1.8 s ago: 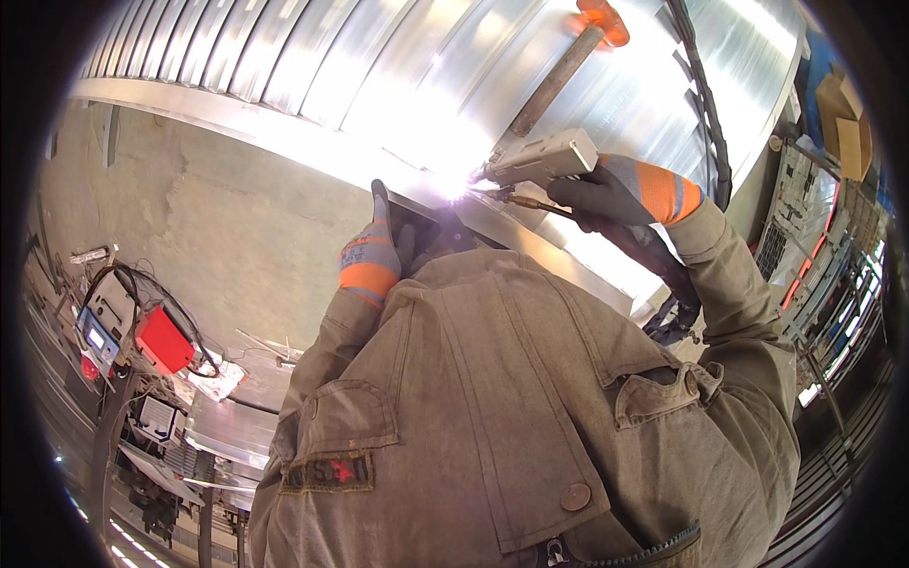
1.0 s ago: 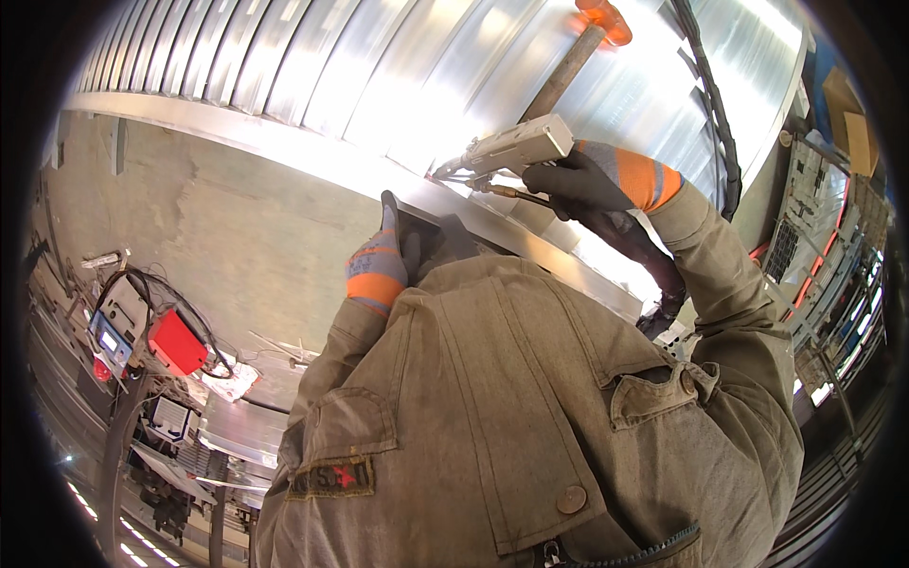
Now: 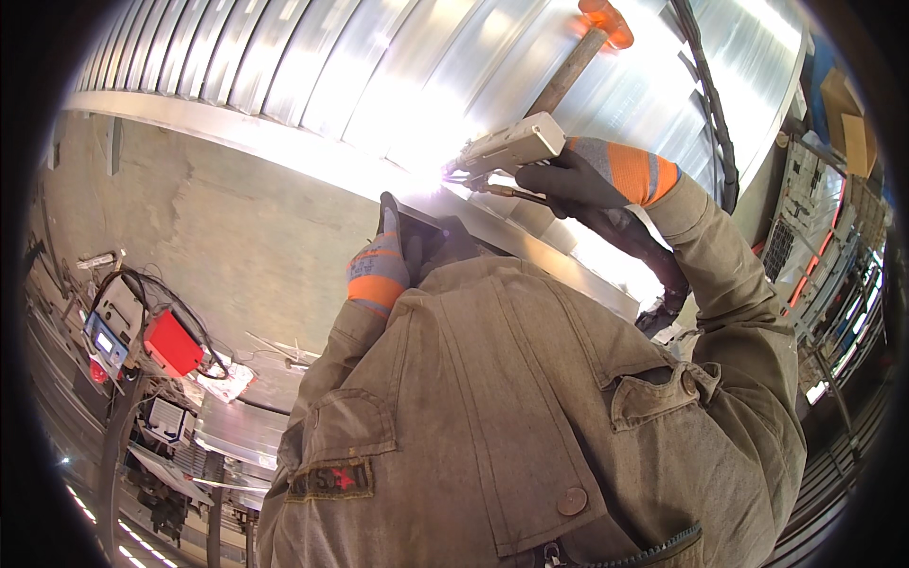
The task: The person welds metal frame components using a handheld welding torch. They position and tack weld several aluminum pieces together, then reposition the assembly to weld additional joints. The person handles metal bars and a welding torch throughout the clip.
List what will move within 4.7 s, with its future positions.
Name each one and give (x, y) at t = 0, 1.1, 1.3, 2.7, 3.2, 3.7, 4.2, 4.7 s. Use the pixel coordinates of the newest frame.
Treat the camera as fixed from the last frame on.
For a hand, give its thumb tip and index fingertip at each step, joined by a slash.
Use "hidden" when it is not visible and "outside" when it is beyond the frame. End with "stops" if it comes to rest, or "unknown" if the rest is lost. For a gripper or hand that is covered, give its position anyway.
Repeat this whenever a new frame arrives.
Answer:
handheld welding torch with black cable: (511, 146) (530, 159) (536, 163) (559, 186) (548, 186) (548, 183) (554, 184) (563, 189)
right hand: (521, 178)/(540, 201) (543, 191)/(549, 207) (547, 192)/(552, 211) (571, 218)/(572, 227) (562, 222)/(564, 221) (557, 217)/(565, 219) (564, 221)/(574, 224) (573, 223)/(584, 232)

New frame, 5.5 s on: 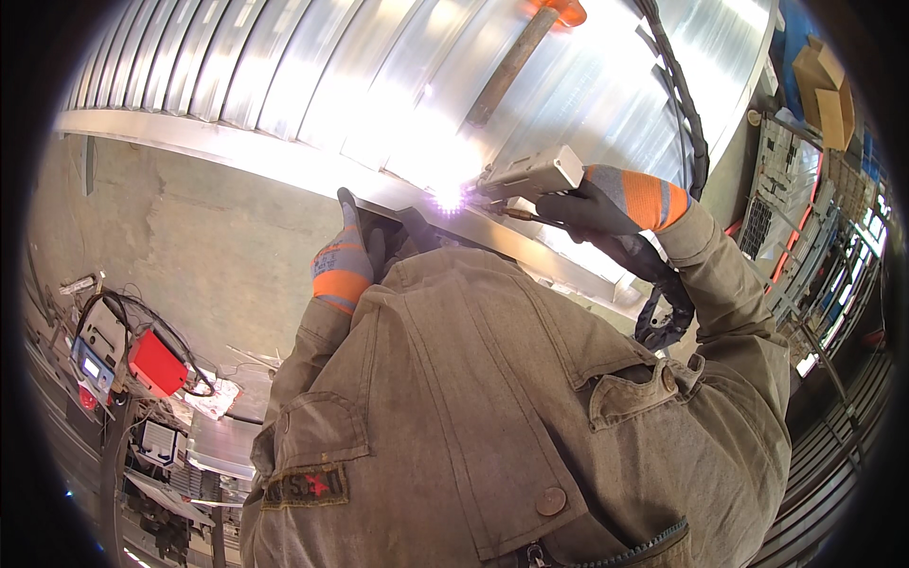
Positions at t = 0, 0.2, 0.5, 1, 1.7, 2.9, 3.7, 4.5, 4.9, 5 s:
handheld welding torch with black cable: (530, 176) (533, 178) (537, 181) (549, 192) (548, 197) (543, 191) (555, 198) (566, 205) (570, 209) (572, 211)
right hand: (541, 210)/(549, 218) (542, 211)/(555, 221) (546, 212)/(565, 230) (566, 233)/(560, 229) (561, 228)/(569, 236) (556, 220)/(563, 223) (564, 225)/(581, 240) (575, 237)/(581, 240) stops

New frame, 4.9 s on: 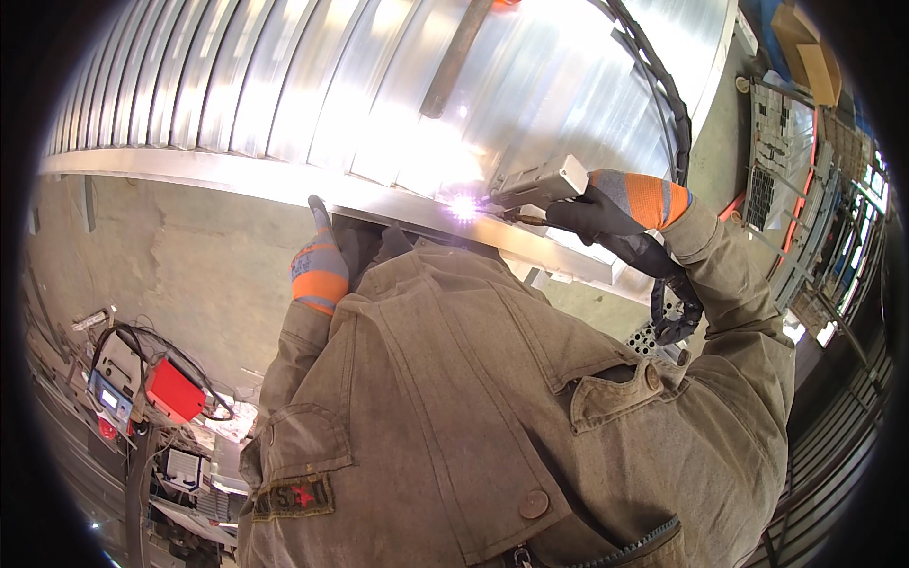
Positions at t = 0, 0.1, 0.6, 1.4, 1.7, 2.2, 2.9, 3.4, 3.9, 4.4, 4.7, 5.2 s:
handheld welding torch with black cable: (540, 186) (541, 187) (607, 195) (576, 423) (548, 422) (583, 402) (616, 367) (683, 337) (666, 299) (602, 219) (568, 200) (558, 197)
left hand: (347, 236)/(306, 197) (344, 237)/(306, 197) (330, 224)/(301, 183) (326, 196)/(305, 151) (335, 189)/(304, 148) (427, 247)/(413, 219) (423, 190)/(432, 181) (387, 186)/(401, 171) (394, 200)/(407, 180) (414, 211)/(429, 192) (426, 209)/(435, 200) (406, 220)/(420, 200)
right hand: (550, 215)/(556, 216) (551, 215)/(558, 220) (603, 261)/(605, 222) (566, 432)/(590, 425) (548, 434)/(568, 422) (575, 415)/(591, 406) (611, 384)/(620, 372) (688, 351)/(694, 337) (665, 323)/(662, 304) (610, 249)/(589, 236) (579, 228)/(556, 212) (567, 223)/(550, 215)

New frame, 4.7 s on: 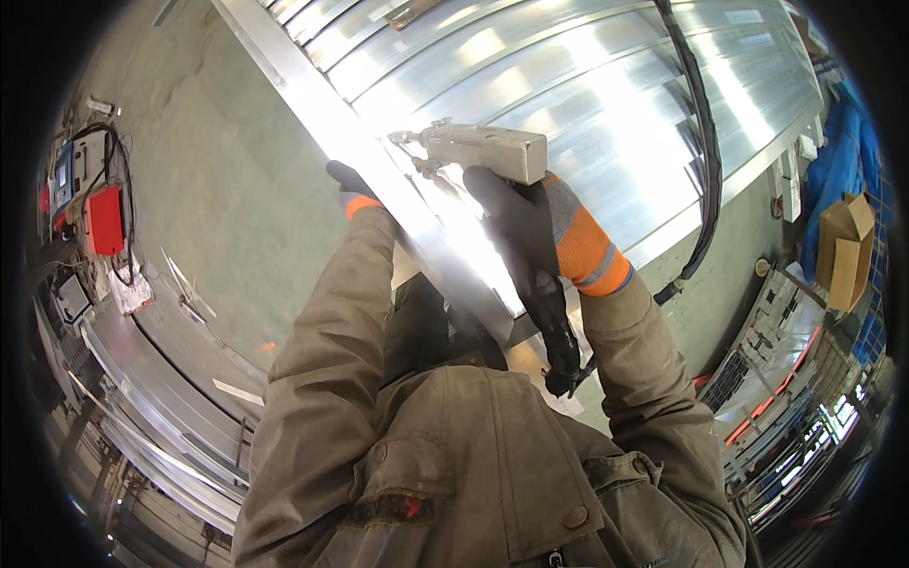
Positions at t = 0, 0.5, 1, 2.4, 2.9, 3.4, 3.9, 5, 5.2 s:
handheld welding torch with black cable: (480, 151) (470, 140) (463, 142) (479, 139) (486, 145) (492, 152) (499, 162) (506, 190) (506, 186)
left hand: (354, 142)/(374, 149) (340, 159)/(369, 156) (337, 162)/(369, 155) (341, 146)/(365, 144) (343, 150)/(367, 152) (346, 145)/(368, 155) (368, 144)/(365, 160) (338, 154)/(367, 157) (337, 152)/(364, 159)
right hand: (472, 185)/(462, 171) (460, 168)/(455, 172) (455, 168)/(442, 154) (471, 161)/(454, 156) (472, 170)/(461, 166) (487, 175)/(466, 175) (493, 183)/(473, 181) (502, 220)/(487, 219) (502, 215)/(485, 211)

